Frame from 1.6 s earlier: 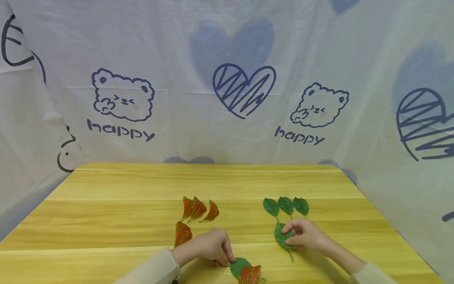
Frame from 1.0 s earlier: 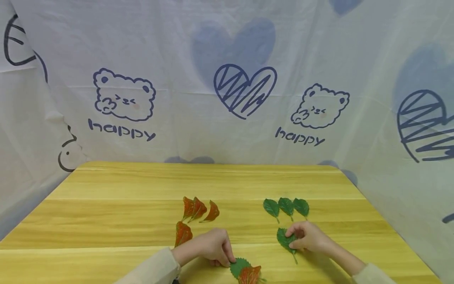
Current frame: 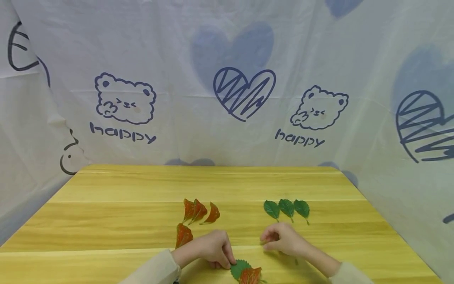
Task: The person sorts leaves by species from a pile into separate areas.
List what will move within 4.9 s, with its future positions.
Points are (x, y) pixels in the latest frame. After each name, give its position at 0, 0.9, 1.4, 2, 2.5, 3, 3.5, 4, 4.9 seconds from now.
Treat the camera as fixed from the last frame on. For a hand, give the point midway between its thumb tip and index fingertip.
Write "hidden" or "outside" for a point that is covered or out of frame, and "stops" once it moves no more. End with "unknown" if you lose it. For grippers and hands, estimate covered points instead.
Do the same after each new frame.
red-orange leaf: (250, 277) (250, 277) (250, 277) (250, 277) (250, 277) (250, 278) (253, 277) (249, 277) (228, 253)
left hand: (229, 260) (229, 260) (229, 260) (229, 260) (237, 265) (239, 267) (243, 267) (244, 267) (223, 244)
right hand: (259, 240) (244, 254) stops

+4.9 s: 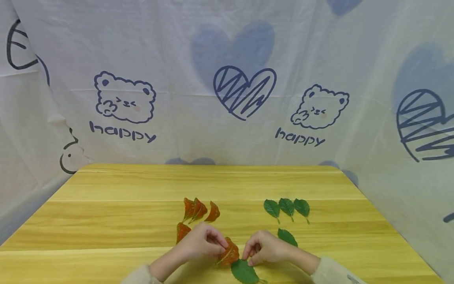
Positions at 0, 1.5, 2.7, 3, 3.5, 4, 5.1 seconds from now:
red-orange leaf: (228, 252) (204, 237) (205, 239) (206, 239) stops
broad serrated green leaf: (245, 272) (245, 272) (241, 270) (242, 267) (243, 255) (243, 252) (245, 239)
left hand: (224, 243) (205, 232) stops
right hand: (243, 256) (243, 255) (239, 256) (240, 259) (247, 255) (251, 249) (249, 233)

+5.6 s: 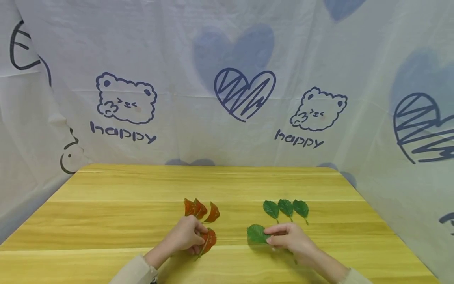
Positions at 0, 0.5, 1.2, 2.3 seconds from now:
broad serrated green leaf: (259, 234) (283, 226) (300, 235) hidden
right hand: (261, 231) (282, 227) (298, 234) unknown

